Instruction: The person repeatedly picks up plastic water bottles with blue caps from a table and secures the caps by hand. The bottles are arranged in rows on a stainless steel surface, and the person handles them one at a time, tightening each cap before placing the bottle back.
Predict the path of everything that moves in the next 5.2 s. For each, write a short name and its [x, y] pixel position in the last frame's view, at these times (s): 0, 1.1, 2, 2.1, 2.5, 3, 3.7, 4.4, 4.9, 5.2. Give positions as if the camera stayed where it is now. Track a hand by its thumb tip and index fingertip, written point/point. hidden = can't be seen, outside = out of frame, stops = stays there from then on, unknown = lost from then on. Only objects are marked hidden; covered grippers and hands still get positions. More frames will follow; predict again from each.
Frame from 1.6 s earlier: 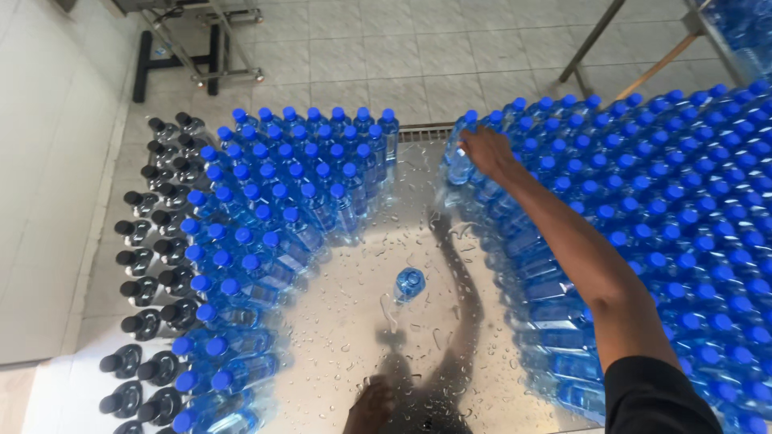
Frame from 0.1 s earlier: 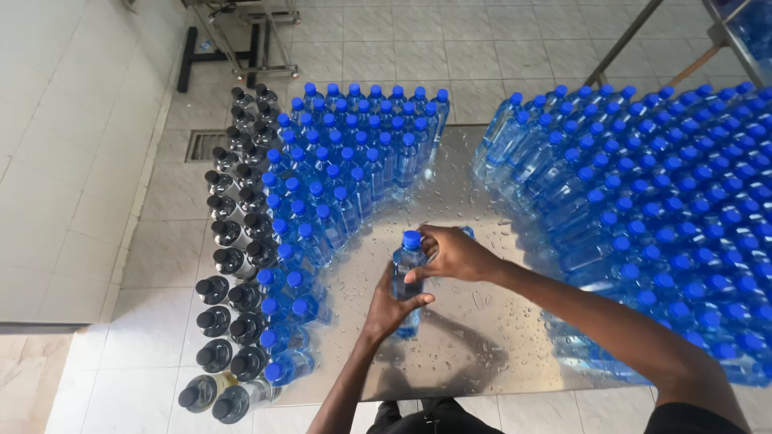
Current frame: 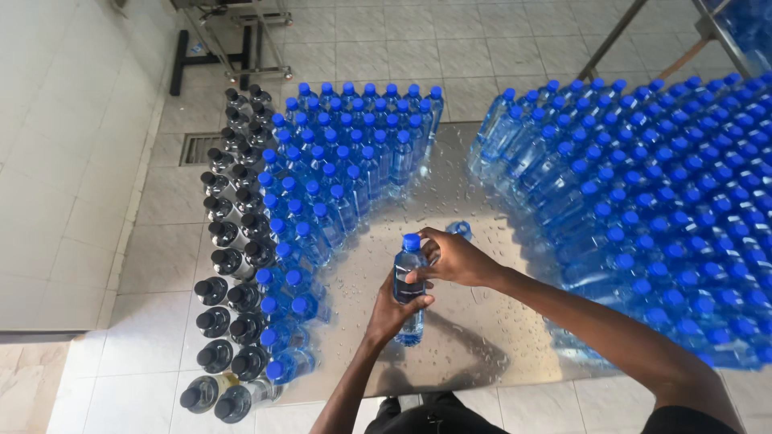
blue-capped water bottle: [409, 287] [433, 332] [503, 224] [498, 198] hidden hidden hidden hidden hidden hidden
blue-capped water bottle: [402, 159] [402, 159] [402, 159] [402, 159] [402, 159] [399, 171] [425, 346] [419, 340] [429, 344] [467, 313]
left hand: [433, 297]/[412, 267] [441, 344]/[438, 313] [529, 285]/[493, 230] [511, 303]/[486, 257] [429, 372]/[430, 363] [422, 348]/[416, 332] [440, 366]/[440, 318] [433, 353]/[428, 314] [418, 348]/[438, 321] [474, 329]/[462, 295]
right hand: [409, 276]/[409, 239] [467, 296]/[481, 325] [504, 201]/[513, 191] [503, 174]/[510, 169] [452, 141]/[455, 123] [399, 176]/[398, 147] [440, 335]/[447, 303] [461, 314]/[471, 322] [467, 309]/[483, 341] [492, 292]/[494, 289]

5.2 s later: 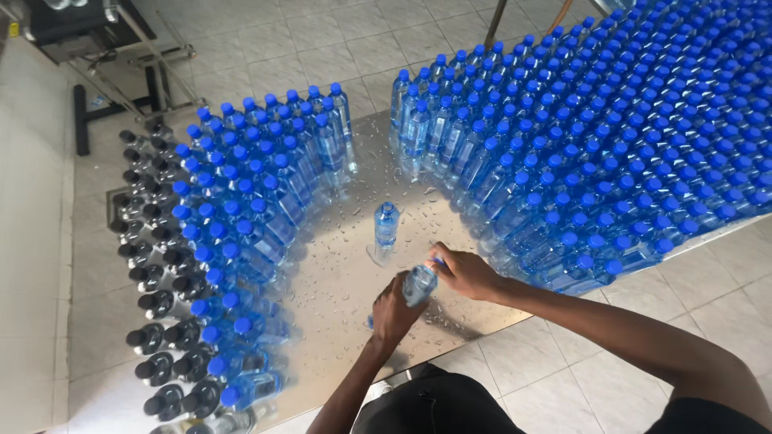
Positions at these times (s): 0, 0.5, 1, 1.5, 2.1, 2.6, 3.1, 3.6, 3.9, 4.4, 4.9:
blue-capped water bottle: [411, 289] [431, 186] hidden hidden hidden hidden hidden hidden hidden hidden hidden
blue-capped water bottle: [327, 142] [327, 142] [327, 142] [333, 169] [355, 315] [346, 330] [346, 326] [332, 293] [324, 278] [344, 329] [332, 304]
left hand: [427, 303]/[409, 275] [440, 291]/[421, 263] [390, 352]/[377, 337] [383, 343]/[381, 331] [353, 305]/[365, 293] [350, 315]/[358, 311] [350, 313]/[359, 304] [364, 311]/[326, 277] [357, 301]/[320, 257] [350, 308]/[352, 314] [363, 306]/[324, 281]
right hand: [431, 263]/[434, 260] [428, 164]/[435, 163] [359, 140]/[358, 122] [326, 169]/[329, 137] [363, 265]/[361, 250] [380, 284]/[376, 283] [380, 286]/[376, 285] [387, 284]/[384, 284] [385, 289]/[383, 289] [401, 301]/[396, 300] [399, 300]/[391, 296]

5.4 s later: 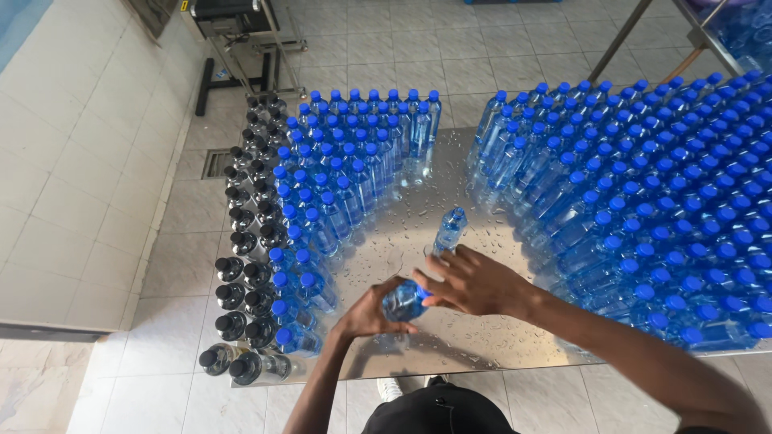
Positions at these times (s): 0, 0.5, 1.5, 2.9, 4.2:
blue-capped water bottle: [402, 303] [411, 332] [498, 262] hidden hidden
blue-capped water bottle: [420, 129] [420, 129] [420, 129] [420, 129] [409, 292]
left hand: [415, 336]/[416, 289] [423, 358]/[435, 324] [516, 279]/[494, 249] [425, 345]/[405, 320] [423, 314]/[413, 281]
right hand: [425, 305]/[415, 275] [442, 323]/[445, 302] [511, 250]/[511, 245] [420, 140]/[430, 112] [425, 262]/[455, 291]

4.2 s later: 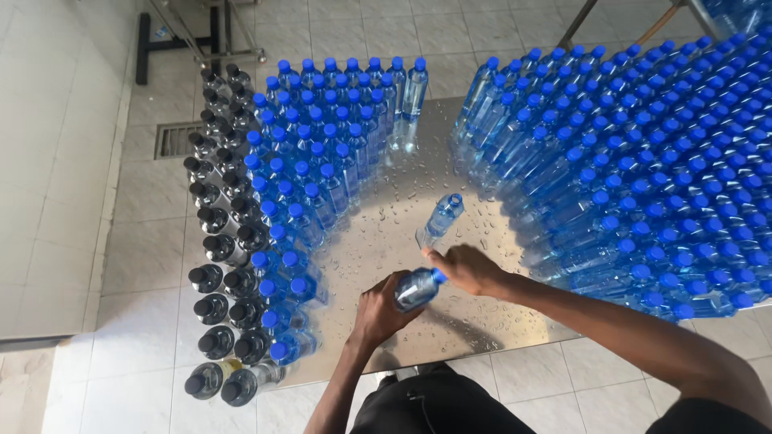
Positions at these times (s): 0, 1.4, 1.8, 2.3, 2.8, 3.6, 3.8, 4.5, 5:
blue-capped water bottle: [410, 293] [452, 297] [509, 241] [467, 145] hidden hidden hidden hidden hidden
blue-capped water bottle: [415, 88] [415, 88] [415, 88] [415, 88] [409, 111] [383, 298] [384, 302] [398, 279] [384, 297]
left hand: [423, 309]/[410, 275] [450, 299]/[458, 277] [528, 266]/[491, 222] [446, 332]/[433, 307] [423, 340]/[410, 315] [389, 290]/[382, 282] [393, 296]/[387, 285] [414, 315]/[396, 253] [413, 284]/[382, 271]
right hand: [424, 258]/[456, 285] [490, 280]/[501, 303] [517, 225]/[517, 226] [460, 129]/[474, 128] [398, 116]/[409, 91] [442, 286]/[441, 270] [450, 299]/[446, 286] [444, 282]/[436, 248] [463, 273]/[460, 241]

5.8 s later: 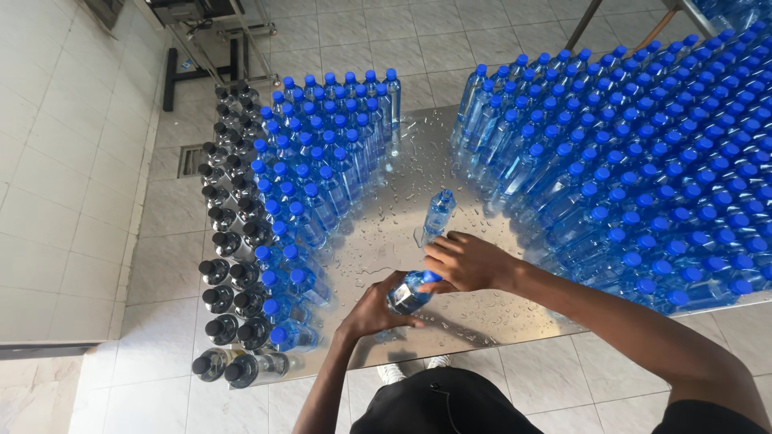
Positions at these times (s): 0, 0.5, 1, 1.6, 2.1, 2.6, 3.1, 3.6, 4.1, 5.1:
blue-capped water bottle: [408, 295] [425, 313] [456, 306] [510, 216] hidden hidden hidden hidden hidden hidden
blue-capped water bottle: hidden hidden hidden hidden [362, 140] [372, 158] [407, 257] [388, 287] [392, 291] [421, 278]
left hand: [422, 330]/[414, 279] [441, 333]/[437, 298] [473, 327]/[473, 297] [515, 247]/[495, 205] [430, 340]/[431, 339] [413, 327]/[406, 306] [431, 278]/[406, 248] [404, 288]/[398, 291] [406, 292]/[400, 293] [433, 299]/[415, 265]
right hand: [422, 292]/[433, 266] [449, 279]/[467, 300] [486, 282]/[502, 304] [517, 214]/[524, 206] [414, 152]/[410, 133] [380, 159]/[380, 141] [403, 235]/[405, 205] [458, 262]/[452, 252] [448, 276]/[444, 269] [441, 245]/[458, 255]

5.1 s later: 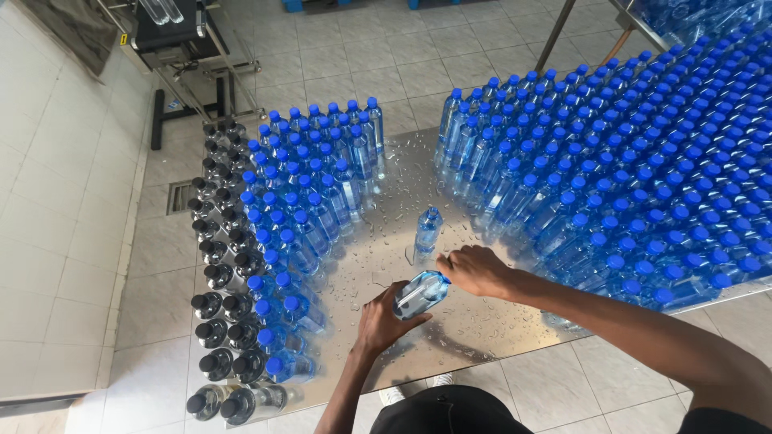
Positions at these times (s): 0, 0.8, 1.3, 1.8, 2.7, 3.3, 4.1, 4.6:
blue-capped water bottle: [414, 298] [430, 328] [449, 305] [519, 229] hidden hidden hidden hidden
blue-capped water bottle: hidden hidden hidden hidden [370, 224] [398, 305] [380, 284] [398, 309]
left hand: [428, 318]/[408, 285] [436, 352]/[441, 327] [456, 317]/[445, 290] [462, 314]/[444, 281] [391, 337]/[365, 315] [416, 313]/[406, 311] [415, 313]/[390, 285] [415, 337]/[403, 306]
right hand: [431, 264]/[449, 272] [463, 311]/[463, 296] [476, 279]/[488, 299] [520, 216]/[527, 208] [362, 220]/[362, 197] [451, 263]/[448, 249] [445, 279]/[435, 265] [425, 300]/[413, 266]

